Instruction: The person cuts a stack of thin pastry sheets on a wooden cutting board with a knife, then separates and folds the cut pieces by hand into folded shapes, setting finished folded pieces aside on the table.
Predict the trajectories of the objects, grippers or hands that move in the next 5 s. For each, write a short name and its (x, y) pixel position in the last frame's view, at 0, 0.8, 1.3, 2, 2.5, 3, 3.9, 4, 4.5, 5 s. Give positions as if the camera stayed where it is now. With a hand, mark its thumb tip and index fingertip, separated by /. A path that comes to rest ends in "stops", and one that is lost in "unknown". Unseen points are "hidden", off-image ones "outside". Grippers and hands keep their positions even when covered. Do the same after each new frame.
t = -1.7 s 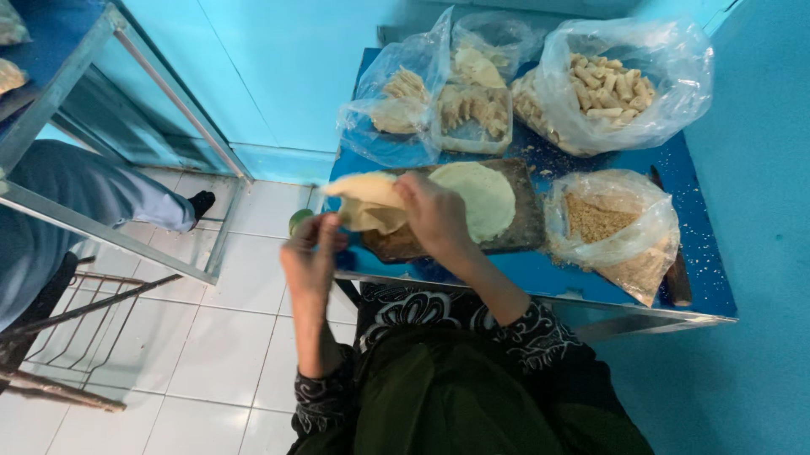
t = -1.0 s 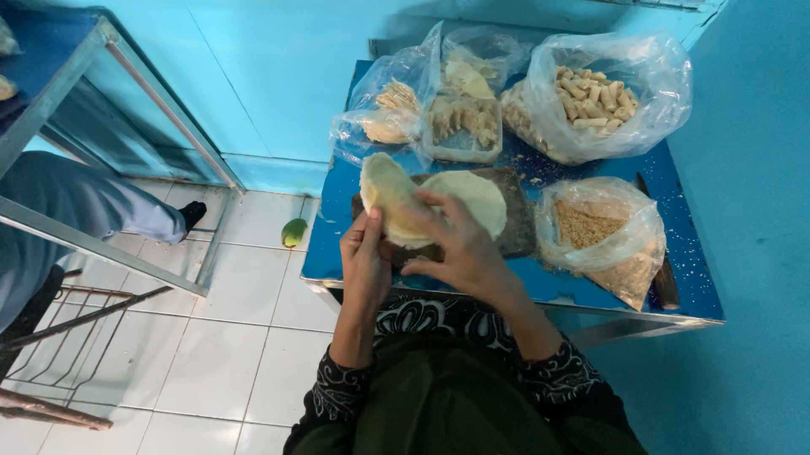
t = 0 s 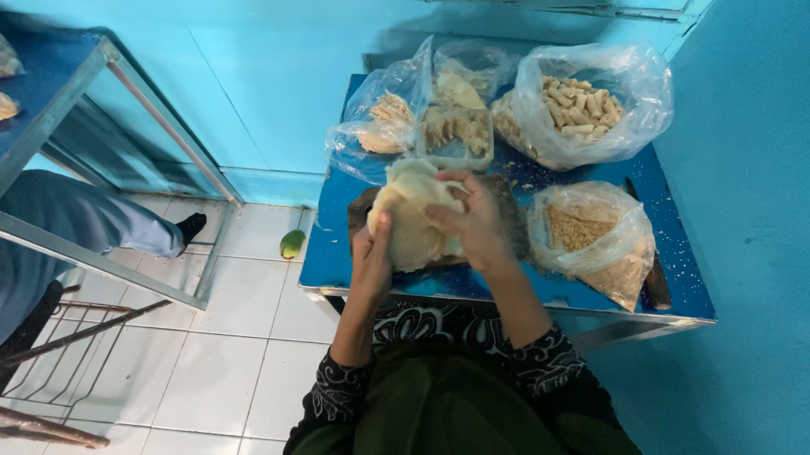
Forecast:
stack of round pastry sheets: (405, 221) (398, 231) (333, 224) (346, 225) (348, 226) (348, 230) (358, 232) (359, 232) (389, 229) (406, 214)
single round pastry sheet: (433, 202) (442, 210) (473, 182) (455, 209) stops
left hand: (382, 216)/(402, 210) (370, 219)/(388, 210) (287, 223)/(304, 212) (302, 220)/(323, 212) (306, 221)/(324, 211) (304, 224)/(326, 215) (316, 224)/(338, 218) (318, 224)/(339, 219) (342, 216)/(372, 210) (414, 235)/(407, 218)
right hand: (425, 208)/(437, 172) (453, 195)/(449, 182) (481, 162)/(475, 150) (474, 203)/(469, 157) (453, 243)/(456, 227) (434, 238)/(434, 229) (475, 240)/(478, 234) (474, 244)/(475, 239) (418, 267)/(416, 248) (431, 225)/(422, 223)

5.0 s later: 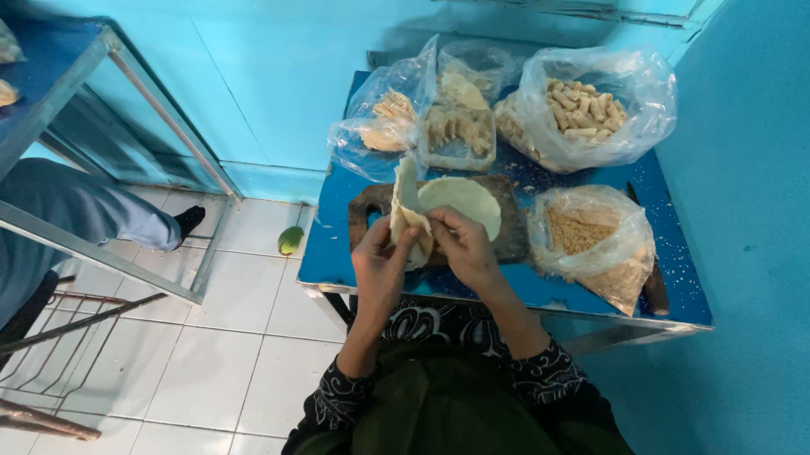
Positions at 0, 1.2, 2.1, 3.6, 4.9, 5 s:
stack of round pastry sheets: (408, 212) (396, 214) (366, 221) (381, 219) (402, 226) (399, 226)
single round pastry sheet: hidden (414, 228) (465, 203) (455, 208) stops
left hand: (416, 233)/(409, 216) (399, 247)/(401, 227) (324, 226)/(333, 215) (355, 220)/(368, 205) (375, 229)/(393, 234) (362, 232)/(379, 226)
right hand: (432, 224)/(423, 222) (423, 232)/(416, 227) (506, 175)/(517, 157) (398, 265)/(400, 234) (442, 210)/(430, 196) (437, 212)/(436, 190)

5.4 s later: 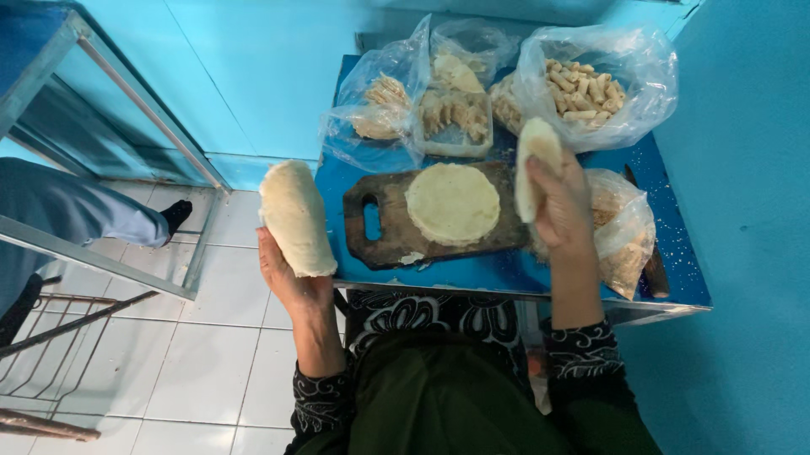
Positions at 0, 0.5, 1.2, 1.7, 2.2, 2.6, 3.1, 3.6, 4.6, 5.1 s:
stack of round pastry sheets: (296, 217) (334, 221) (339, 223) (349, 224) (408, 218) (415, 207) (415, 213) (418, 220) (389, 216) (324, 208)
single round pastry sheet: (537, 168) (450, 196) (465, 200) stops
single round pastry sheet: hidden hidden hidden hidden hidden hidden hidden hidden (423, 211) (488, 201)
left hand: (259, 231)/(281, 202) (287, 227)/(305, 212) (292, 226)/(314, 211) (304, 225)/(328, 211) (385, 232)/(400, 213) (412, 239)/(410, 218) (421, 247)/(411, 231) (405, 241)/(411, 242) (374, 214)/(381, 196) (284, 219)/(292, 196)
right hand: (528, 160)/(534, 135) (471, 196)/(477, 150) (471, 221)/(475, 206) (462, 224)/(467, 211) (422, 229)/(414, 223) (423, 232)/(418, 235) (425, 228)/(419, 229) (422, 225)/(420, 209) (438, 196)/(422, 185) (502, 174)/(491, 164)

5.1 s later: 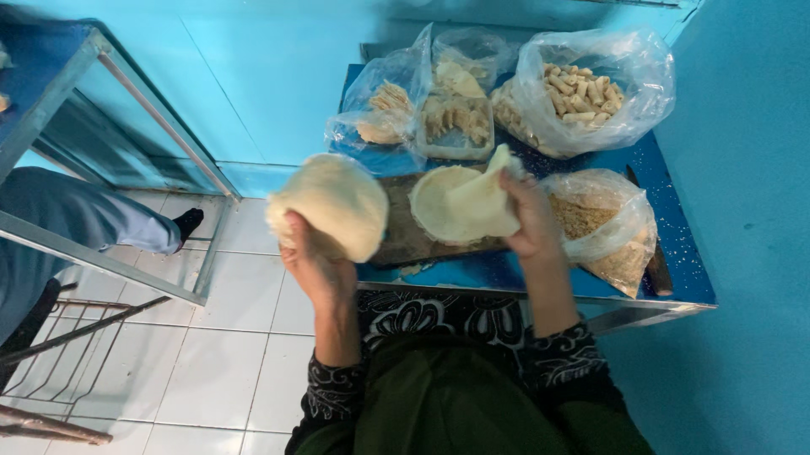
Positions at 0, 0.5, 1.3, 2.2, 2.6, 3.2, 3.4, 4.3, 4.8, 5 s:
stack of round pastry sheets: (329, 207) (331, 209) (346, 215) (347, 222) (348, 226) (349, 228) (349, 226) (395, 209) (405, 201) (404, 204)
single round pastry sheet: (487, 200) (455, 202) (457, 203) (458, 202) (456, 204) (455, 204) (455, 204) (464, 200) stops
left hand: (291, 217)/(298, 196) (300, 213)/(308, 197) (318, 211)/(324, 195) (319, 219)/(324, 206) (321, 222)/(328, 209) (323, 224)/(330, 212) (324, 222)/(332, 210) (362, 214)/(385, 196) (406, 225)/(405, 220) (407, 228)/(409, 226)
right hand: (501, 173)/(490, 164) (475, 187)/(474, 161) (436, 229)/(446, 221) (439, 229)/(446, 224) (442, 220)/(446, 217) (440, 221)/(445, 218) (441, 209)/(448, 208) (412, 235)/(417, 212) (420, 232)/(422, 218) (421, 245)/(422, 225)

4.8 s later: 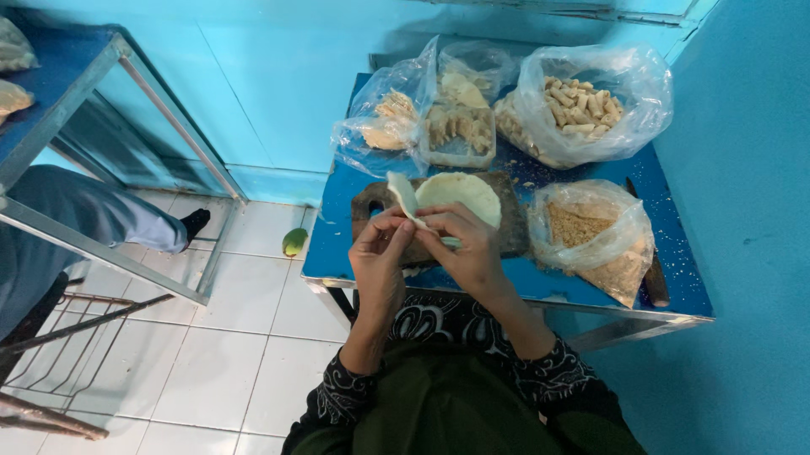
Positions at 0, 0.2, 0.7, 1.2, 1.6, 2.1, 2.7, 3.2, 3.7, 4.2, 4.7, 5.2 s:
stack of round pastry sheets: (405, 202) (404, 205) (425, 224) (438, 231) (428, 237) (447, 241) (445, 248) (446, 245) (443, 253) (430, 216) (442, 217) (378, 201)
single round pastry sheet: hidden hidden hidden hidden hidden hidden hidden hidden (462, 248) (464, 214) (463, 209) (472, 195)
left hand: (405, 226)/(405, 222) (406, 229)/(408, 227) (422, 236)/(428, 227) (406, 210)/(398, 176) (408, 217)/(414, 221) (433, 236)/(441, 239) (429, 237)/(437, 242) (437, 241)/(442, 243) (428, 238)/(434, 238) (415, 194)/(418, 199) (455, 220)/(437, 200) (346, 197)/(346, 181)
right hand: (418, 232)/(420, 219) (419, 245)/(421, 226) (441, 239)/(439, 226) (460, 207)/(456, 204) (424, 200)/(427, 187) (449, 246)/(458, 233) (480, 228)/(476, 226) (468, 243)/(468, 240) (463, 222)/(463, 209) (463, 188)/(470, 190) (449, 197)/(453, 186) (515, 171)/(501, 162)

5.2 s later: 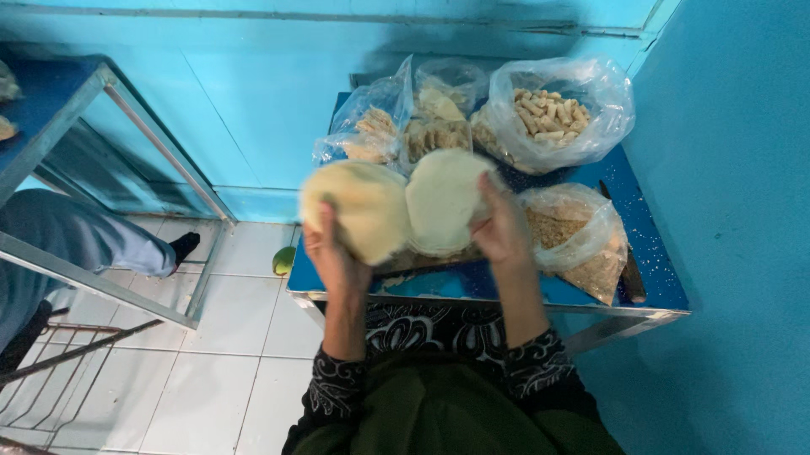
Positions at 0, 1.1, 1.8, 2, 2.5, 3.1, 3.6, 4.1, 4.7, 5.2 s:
stack of round pastry sheets: (356, 211) (352, 220) (377, 223) (378, 225) (378, 221) (397, 234) (401, 232) (407, 221) (405, 236) (406, 234)
single round pastry sheet: (448, 202) (422, 203) stops
left hand: (323, 208)/(323, 193) (327, 212)/(338, 204) (381, 238)/(383, 240) (384, 238)/(387, 238) (387, 239)/(386, 235) (380, 239)/(380, 238) (391, 232)/(379, 234) (398, 227)/(383, 201) (385, 212)/(392, 211) (405, 222)/(390, 206)
right hand: (486, 177)/(474, 169) (414, 252)/(408, 226) (399, 240)/(393, 228) (394, 242)/(393, 229) (394, 238)/(393, 226) (412, 233)/(404, 228) (423, 225)/(410, 221) (411, 218)/(417, 207) (408, 215)/(413, 208) (411, 213)/(412, 202)

